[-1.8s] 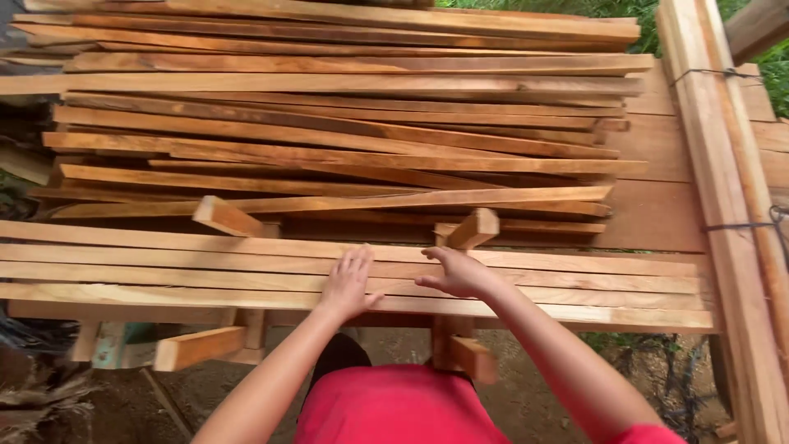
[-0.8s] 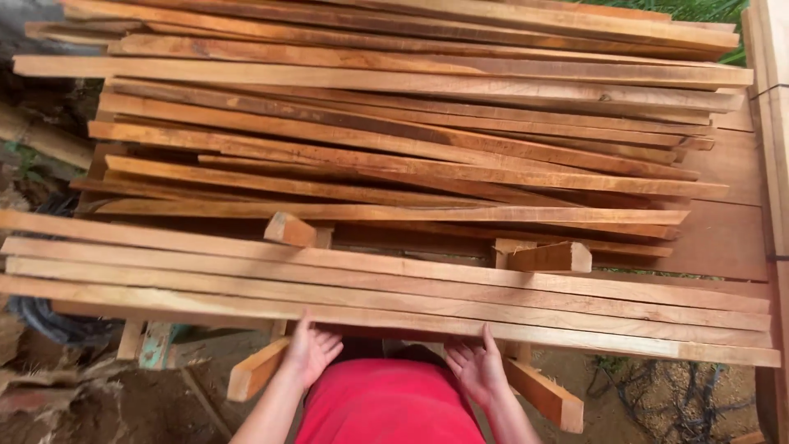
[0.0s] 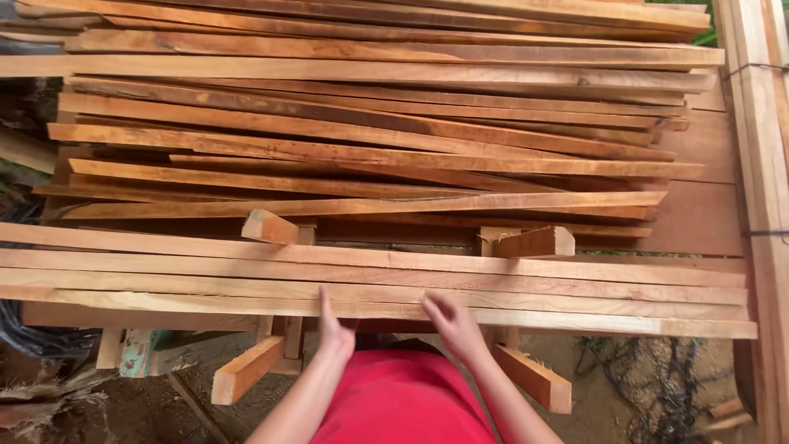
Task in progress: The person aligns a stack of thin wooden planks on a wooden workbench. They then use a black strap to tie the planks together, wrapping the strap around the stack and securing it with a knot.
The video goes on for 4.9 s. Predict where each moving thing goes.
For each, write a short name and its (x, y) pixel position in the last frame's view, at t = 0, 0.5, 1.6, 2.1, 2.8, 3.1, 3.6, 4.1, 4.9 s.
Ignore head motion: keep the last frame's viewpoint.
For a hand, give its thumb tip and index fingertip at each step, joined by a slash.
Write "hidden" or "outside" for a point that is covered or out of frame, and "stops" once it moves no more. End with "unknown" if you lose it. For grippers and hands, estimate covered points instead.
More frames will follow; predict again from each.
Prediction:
stack of thin pale wooden planks: (364, 285) (382, 295) (378, 296) (389, 298) (397, 273) (415, 278) (421, 283) (418, 274) (420, 244)
left hand: (318, 280)/(329, 297) (318, 266)/(334, 294) (315, 280)/(332, 295) (325, 294)/(343, 296) (297, 359)/(305, 354) (208, 266)/(233, 294) (205, 262)/(235, 276) (213, 271)/(241, 282) (203, 276)/(225, 282)
right hand: (421, 306)/(421, 299) (414, 262)/(445, 269) (370, 270)/(391, 264) (366, 267)/(386, 251) (289, 281)/(286, 277) (222, 243)/(247, 223) (211, 240)/(258, 229) (215, 248)/(258, 238) (220, 234)/(254, 212)

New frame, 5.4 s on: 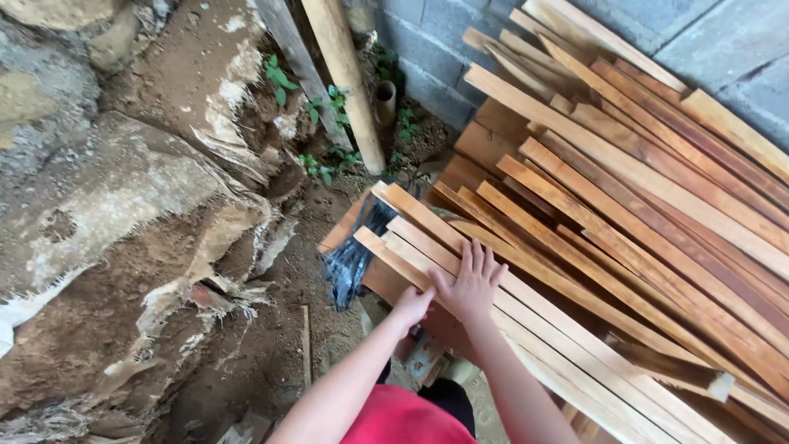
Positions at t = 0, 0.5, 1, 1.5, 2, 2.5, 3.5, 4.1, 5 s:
stack of thin pale wooden planks: (616, 397) (622, 403) (623, 407) (634, 430) (634, 430) (634, 430) outside outside outside
black strap: hidden hidden (349, 252) (385, 283) (509, 336) (539, 357) (600, 419) outside outside
left hand: (436, 289)/(426, 295) (410, 285)/(406, 284) (354, 251)/(351, 248) (384, 303)/(383, 300) (439, 354)/(438, 351) (533, 350)/(534, 352) (480, 364)/(490, 359) (483, 358)/(503, 355) (477, 377)/(492, 387)
right hand: (432, 273)/(464, 244) (435, 270)/(466, 242) (435, 262)/(466, 237) (391, 278)/(406, 257) (484, 289)/(477, 285) (554, 371)/(546, 365) (571, 318)/(566, 313) (562, 316)/(557, 326) (566, 350)/(561, 339)

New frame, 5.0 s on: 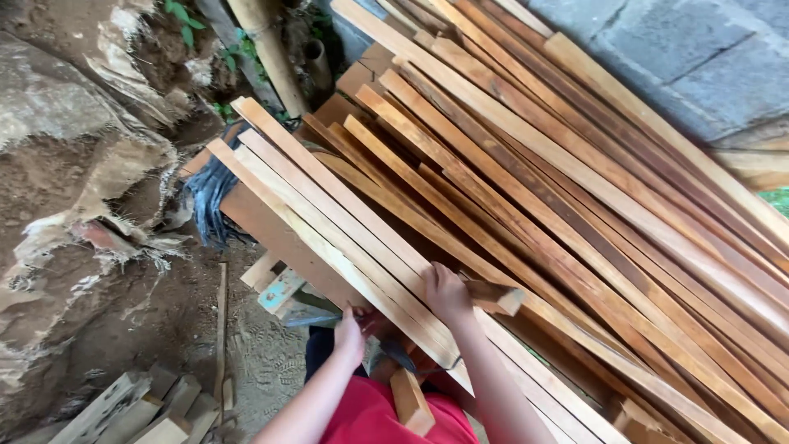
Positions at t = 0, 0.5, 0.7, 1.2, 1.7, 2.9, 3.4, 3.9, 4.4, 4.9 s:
black strap: (413, 364) (408, 363) (408, 362) (395, 298) (393, 255) (432, 257) (405, 262) (419, 289) (419, 288) (414, 267)
left hand: (348, 303)/(362, 312) (361, 324)/(380, 326) (360, 330)/(380, 333) (373, 335)/(382, 347) (415, 275)/(406, 273) (442, 280)/(435, 316) (452, 243)/(437, 270) (429, 278)/(424, 271) (435, 271)/(429, 270) (414, 273)/(409, 273)
right hand: (427, 272)/(430, 265) (463, 325)/(446, 304) (470, 342)/(447, 319) (441, 281)/(435, 285) (414, 269)/(406, 284) (434, 268)/(429, 264) (427, 282)/(432, 294) (436, 266)/(428, 275) (441, 257)/(437, 262) (431, 270)/(427, 266)

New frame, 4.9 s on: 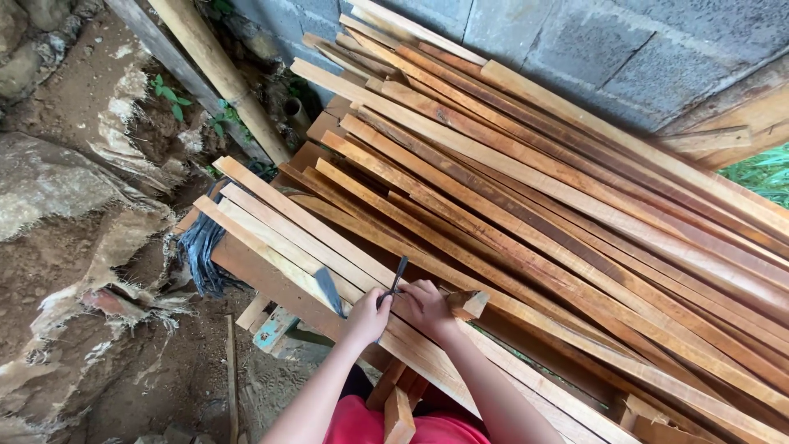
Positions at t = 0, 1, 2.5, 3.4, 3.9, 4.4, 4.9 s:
stack of thin pale wooden planks: (487, 375) (487, 375) (487, 375) (487, 375) (486, 366) (471, 376) (475, 385)
black strap: (390, 294) (404, 292) (394, 300) (407, 298) (410, 291) (395, 309) (403, 292)
left hand: (390, 300)/(387, 300) (408, 299)/(407, 293) (400, 289)/(402, 290) (404, 307)/(406, 332) (402, 297)/(407, 312) (394, 280)/(388, 304) (395, 290)/(395, 302)
right hand: (405, 294)/(400, 290) (416, 275)/(411, 288) (408, 295)/(409, 283) (428, 256)/(418, 263) (421, 251)/(418, 263) (422, 258)/(420, 267) (423, 256)/(413, 271)

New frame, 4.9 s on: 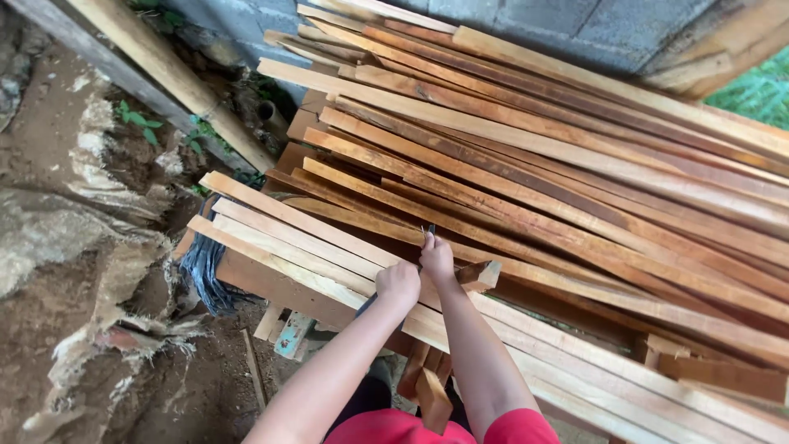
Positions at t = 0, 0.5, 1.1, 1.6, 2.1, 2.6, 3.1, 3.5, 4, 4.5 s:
stack of thin pale wooden planks: (505, 345) (524, 342) (518, 347) stops
black strap: (418, 271) (427, 274) (428, 276) (434, 271) (435, 269) (429, 274) (429, 268) (429, 272) (421, 287) (430, 283)
left hand: (411, 270)/(412, 282) (425, 279)/(424, 294) (427, 278)/(424, 293) (428, 282)/(423, 293) (433, 281)/(422, 290) (429, 279)/(423, 289) (432, 281)/(421, 290) (430, 273)/(427, 289) (405, 270)/(414, 273) (416, 249)/(410, 259)
right hand: (430, 233)/(423, 249) (427, 236)/(426, 246) (434, 237)/(427, 250) (427, 265)/(431, 266) (439, 249)/(428, 262) (430, 247)/(428, 257) (432, 248)/(425, 261) (430, 246)/(424, 255) (425, 243)/(421, 252) (440, 254)/(434, 256)

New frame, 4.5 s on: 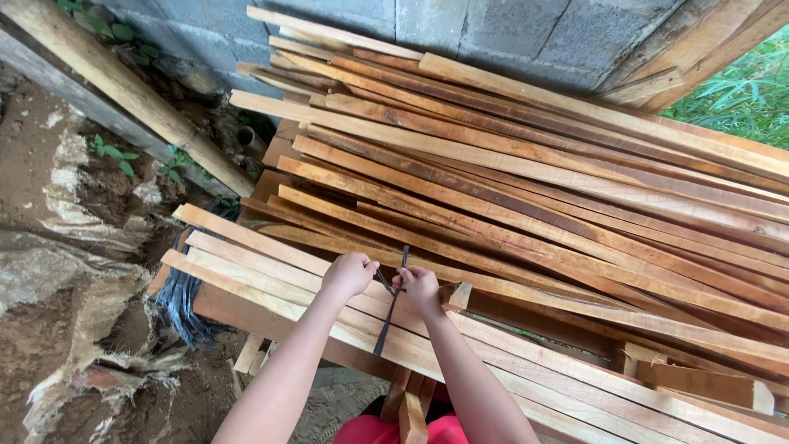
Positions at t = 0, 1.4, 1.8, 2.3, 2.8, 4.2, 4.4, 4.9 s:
left hand: (374, 268)/(370, 278) (390, 298)/(388, 319) (394, 303)/(385, 323) (393, 297)/(391, 319) (397, 298)/(392, 323) (389, 300)/(385, 324) (377, 296)/(379, 317) (389, 213)/(386, 232)

